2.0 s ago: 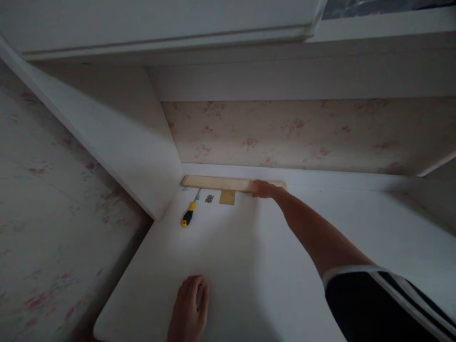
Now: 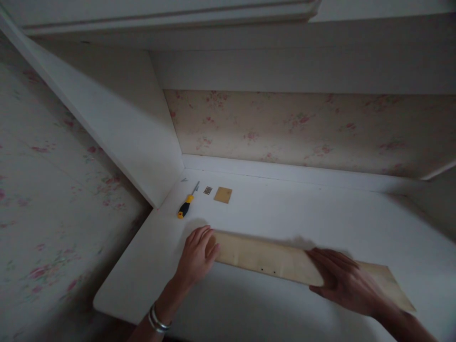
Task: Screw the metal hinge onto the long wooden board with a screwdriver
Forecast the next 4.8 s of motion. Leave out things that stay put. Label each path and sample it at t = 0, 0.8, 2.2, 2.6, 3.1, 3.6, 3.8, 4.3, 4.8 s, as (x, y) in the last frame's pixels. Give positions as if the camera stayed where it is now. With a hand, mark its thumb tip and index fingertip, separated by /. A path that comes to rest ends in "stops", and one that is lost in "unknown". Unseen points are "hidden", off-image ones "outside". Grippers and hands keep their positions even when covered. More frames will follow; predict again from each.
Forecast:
long wooden board: (292, 263) (274, 246) (272, 232) stops
small square wooden piece: (223, 195) (223, 195) (231, 194) (248, 242) (252, 264) (253, 268) stops
left hand: (216, 246)/(215, 231) (219, 245)/(220, 229) (231, 202)/(226, 193) (248, 256)/(241, 233) (253, 277)/(246, 258) (248, 271)/(247, 265) (248, 273)/(249, 267) (248, 275)/(251, 270) (234, 253)/(235, 259)
right hand: (318, 283)/(309, 252) (297, 270)/(293, 241) (297, 269)/(295, 243) (289, 253)/(287, 230) (269, 285)/(260, 267) (268, 289)/(260, 266) (269, 289)/(261, 267) (271, 294)/(262, 268) (272, 295)/(265, 267)

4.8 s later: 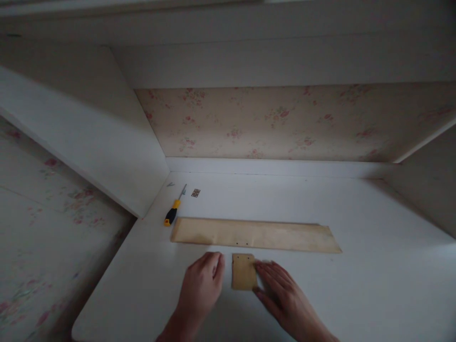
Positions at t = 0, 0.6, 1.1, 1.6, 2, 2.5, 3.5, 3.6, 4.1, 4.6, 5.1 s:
metal hinge: (195, 193) (195, 193) (196, 193) (196, 192) (196, 193) (196, 193) (213, 208) (220, 222) (243, 257) (244, 255) (246, 260)
left hand: (222, 259)/(224, 264) (195, 201)/(200, 196) (194, 197)/(199, 188) (197, 199)/(201, 188) (195, 199)/(203, 190) (195, 200)/(201, 189) (211, 204)/(211, 207) (218, 215)/(217, 223) (238, 247)/(235, 260) (234, 244)/(236, 268) (242, 253)/(234, 269)
right hand: (263, 296)/(255, 268) (263, 293)/(256, 271) (264, 290)/(256, 271) (263, 285)/(255, 270) (264, 281)/(255, 270) (263, 281)/(254, 272) (264, 275)/(257, 275) (261, 268)/(253, 271) (251, 253)/(247, 271) (254, 257)/(248, 265) (258, 264)/(250, 262)

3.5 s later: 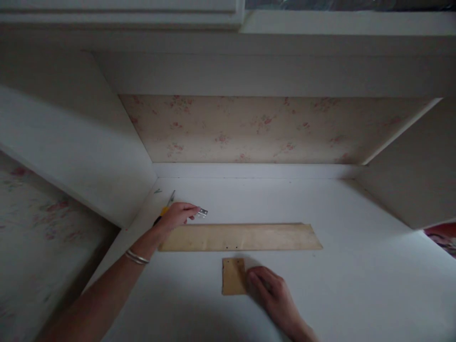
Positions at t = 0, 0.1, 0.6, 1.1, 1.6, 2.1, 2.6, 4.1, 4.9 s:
metal hinge: (202, 213) (209, 227) (230, 260) (232, 259) (233, 264) (232, 266) (234, 264) (234, 265) (230, 268)
left hand: (200, 209)/(200, 212) (206, 220)/(206, 228) (226, 251)/(224, 264) (222, 248)/(225, 272) (230, 256)/(223, 274) (228, 255)/(220, 272) (231, 253)/(223, 271) (229, 263)/(232, 261) (225, 270)/(232, 259)
right hand: (252, 277)/(246, 277) (249, 270)/(242, 273) (239, 256)/(236, 274) (242, 260)/(237, 268) (246, 266)/(238, 265) (243, 263)/(238, 262) (243, 261)/(237, 274) (244, 263)/(241, 260) (237, 273)/(240, 264)

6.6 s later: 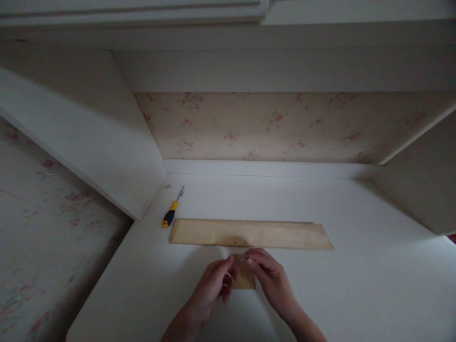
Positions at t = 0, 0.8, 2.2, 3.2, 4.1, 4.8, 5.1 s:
metal hinge: (241, 259) (241, 255) (240, 246) stops
left hand: (233, 255)/(238, 273) (235, 253)/(234, 268) (234, 248)/(237, 250) (235, 247)/(239, 249) (234, 248)/(238, 250) (211, 239)/(209, 255) (171, 214)/(162, 216)
right hand: (249, 261)/(243, 263) (253, 257)/(246, 260) (247, 248)/(242, 252) (249, 246)/(245, 255) (247, 248)/(247, 244) (251, 249)/(249, 248) (253, 251)/(250, 250)

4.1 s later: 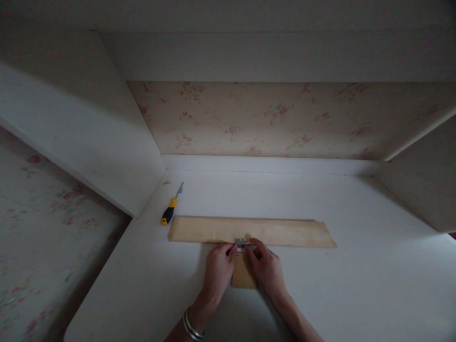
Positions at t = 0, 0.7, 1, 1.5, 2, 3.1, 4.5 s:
yellow and black screwdriver: (172, 206) (172, 206) (171, 206) (167, 204) (249, 252) (291, 280) (255, 293)
left hand: (235, 247)/(239, 248) (212, 238)/(210, 254) (169, 212)/(161, 214) (167, 213)/(161, 217) (246, 275)/(246, 257) (181, 193)/(182, 194) (216, 242)/(217, 244)
right hand: (248, 247)/(249, 242) (253, 248)/(250, 246) (255, 250)/(251, 249) (260, 251)/(256, 253) (249, 256)/(237, 249) (292, 278)/(279, 272) (254, 301)/(253, 312)

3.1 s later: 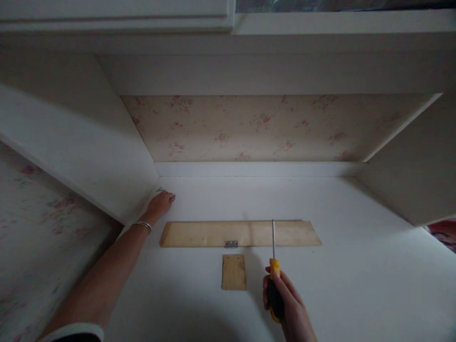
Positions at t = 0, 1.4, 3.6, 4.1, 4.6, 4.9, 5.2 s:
yellow and black screwdriver: (275, 276) (239, 289) (275, 235) (263, 235) (264, 235) (265, 234) (254, 230)
small metal screw: hidden (201, 236) (235, 239) (229, 242) stops
left hand: (173, 199)/(175, 200) (203, 243)/(205, 245) (228, 249)/(231, 243) stops
right hand: (275, 274)/(266, 270) (237, 296)/(238, 308) (281, 231)/(289, 223) (265, 229)/(272, 220) unknown

